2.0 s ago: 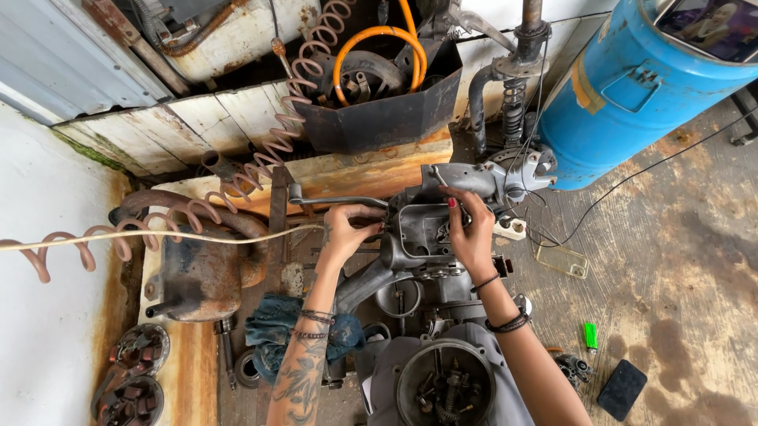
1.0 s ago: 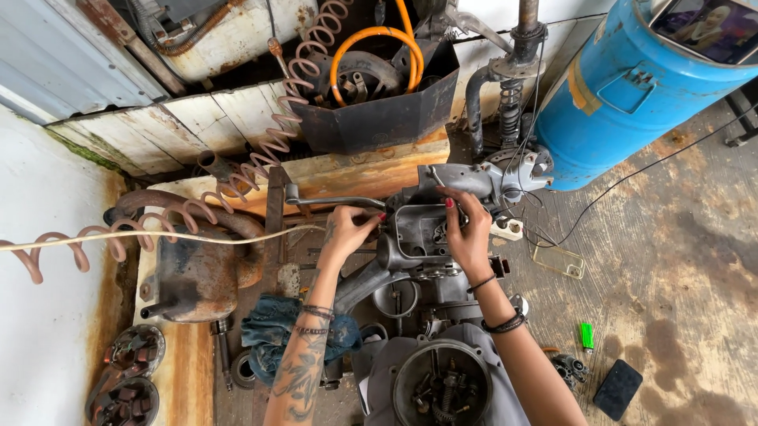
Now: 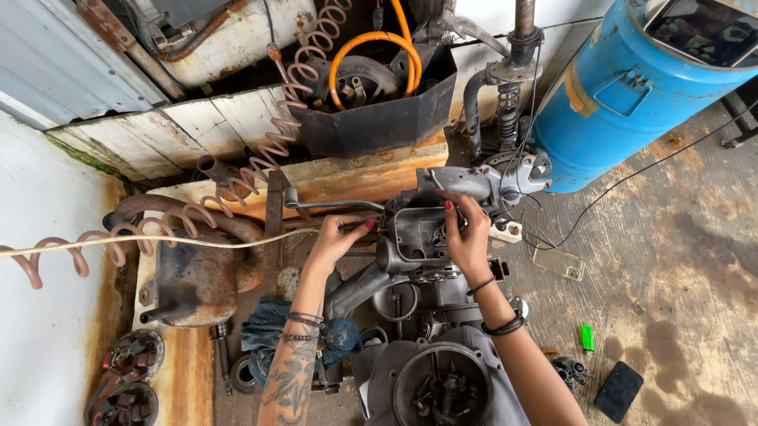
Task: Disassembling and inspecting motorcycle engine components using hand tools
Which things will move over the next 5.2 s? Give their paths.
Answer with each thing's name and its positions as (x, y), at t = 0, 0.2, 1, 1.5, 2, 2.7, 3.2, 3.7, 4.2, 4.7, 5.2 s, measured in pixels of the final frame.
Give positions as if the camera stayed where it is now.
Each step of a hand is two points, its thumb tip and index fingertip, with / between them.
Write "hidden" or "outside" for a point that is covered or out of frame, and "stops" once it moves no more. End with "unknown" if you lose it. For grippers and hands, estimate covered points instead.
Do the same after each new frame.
small silver wrench: (441, 187) (440, 186) (441, 187) (440, 187) (412, 192) (374, 191) (376, 208) (367, 206) (387, 190) (379, 191) (381, 195)
left hand: (371, 222)/(366, 221) (374, 221)/(370, 223) (379, 223)/(376, 218) (377, 231)/(382, 223) (377, 243)/(366, 232) (375, 226)/(379, 220) (374, 222)/(377, 216) (381, 250)/(353, 220) (396, 250)/(368, 225) (398, 253)/(373, 226) (396, 252)/(376, 222)
right hand: (448, 201)/(435, 193) (448, 201)/(435, 192) (448, 200)/(435, 191) (448, 201)/(434, 192) (426, 172)/(411, 188) (363, 179)/(378, 202) (364, 197)/(389, 217) (353, 197)/(372, 219) (378, 172)/(385, 194) (368, 183)/(383, 197) (370, 189)/(387, 197)

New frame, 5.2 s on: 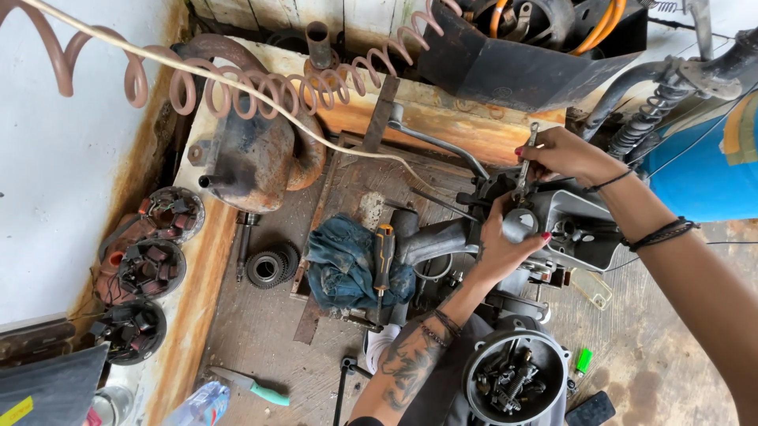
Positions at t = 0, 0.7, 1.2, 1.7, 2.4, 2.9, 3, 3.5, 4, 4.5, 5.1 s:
small silver wrench: (526, 161) (532, 164) (534, 170) (543, 174) (546, 182) (547, 179) (547, 169) (539, 147) (669, 298) (586, 404) (545, 395)
left hand: (553, 236)/(521, 191) (554, 237)/(523, 188) (554, 219)/(524, 180) (551, 218)/(529, 181) (548, 218)/(529, 183) (550, 218)/(529, 181) (551, 215)/(526, 177) (549, 223)/(533, 192) (551, 225)/(533, 194) (518, 200)/(500, 182) (534, 214)/(495, 188)
right hand: (518, 149)/(529, 165) (548, 123)/(532, 140) (556, 122)/(538, 137) (576, 121)/(553, 140) (591, 127)/(565, 143) (590, 127)/(563, 142) (573, 123)/(555, 138) (577, 104)/(568, 121) (710, 296)/(696, 296) (615, 420)/(607, 415) (545, 408)/(545, 401)

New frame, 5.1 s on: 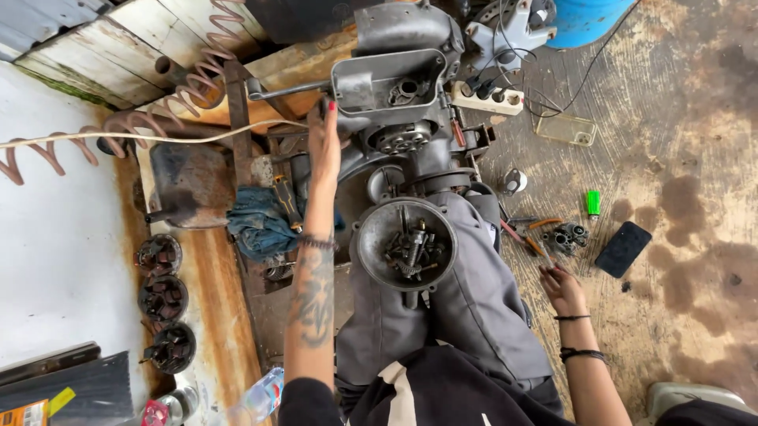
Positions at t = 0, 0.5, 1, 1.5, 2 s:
small silver wrench: (550, 257) (554, 261) (560, 266) (660, 299) (648, 290)
round metal cover holding bolts: (405, 244) (408, 256) (421, 262) (422, 267) (407, 285)
left hand: (333, 104)/(319, 102) (377, 248)/(365, 251) (380, 250)/(353, 269) (375, 263)/(360, 289) (347, 282)/(359, 277)
right hand: (552, 268)/(554, 262) (531, 274)/(529, 274) (558, 277)/(556, 278) (634, 298)/(635, 297) (630, 270)/(602, 298)

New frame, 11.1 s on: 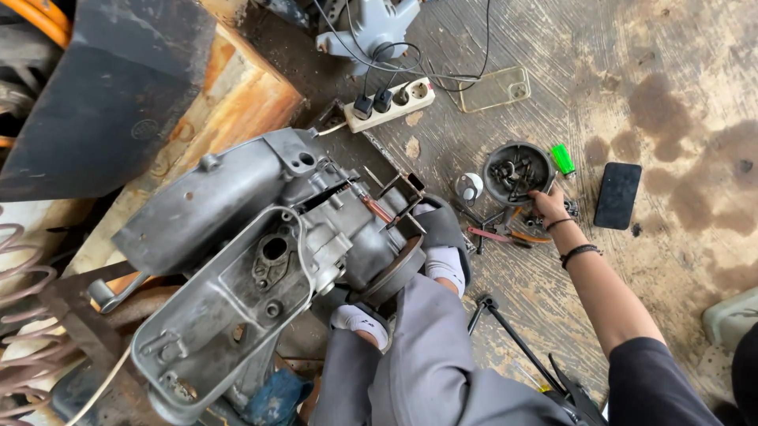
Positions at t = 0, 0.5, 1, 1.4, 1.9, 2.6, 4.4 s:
small silver wrench: (548, 186) (545, 183) (519, 216) hidden hidden (507, 250) (510, 236)
right hand: (529, 190)/(535, 186) (528, 187)/(537, 184) (516, 218)/(520, 214) (502, 256)/(506, 247) (508, 242)/(509, 232) (512, 259)/(514, 250) (515, 242)/(514, 236)

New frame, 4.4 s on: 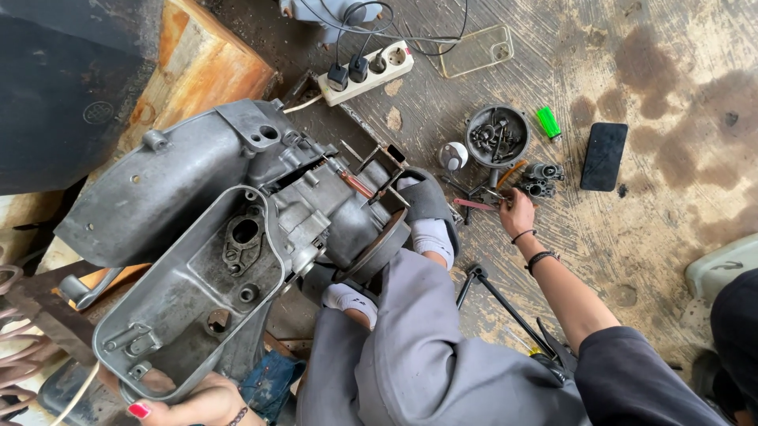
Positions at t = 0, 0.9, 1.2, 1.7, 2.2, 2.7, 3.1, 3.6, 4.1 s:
grey metal carburetor: (539, 179) (536, 175) (542, 183) (569, 200) (578, 263) (164, 394) (149, 285) (170, 277) (188, 260)
left hand: (138, 404)/(115, 362) (138, 393)/(119, 331) (130, 396)/(115, 327) (161, 374)/(111, 333) outside outside (198, 364)/(44, 300) (197, 335)/(78, 282) (209, 302)/(98, 259)
right hand: (503, 201)/(502, 195) (527, 198)/(554, 161) (532, 205)/(566, 170) (555, 238)/(585, 180) (588, 331)/(583, 258) outside/(39, 406) (173, 388)/(55, 288) (159, 277)/(90, 246) (176, 235)/(154, 222)

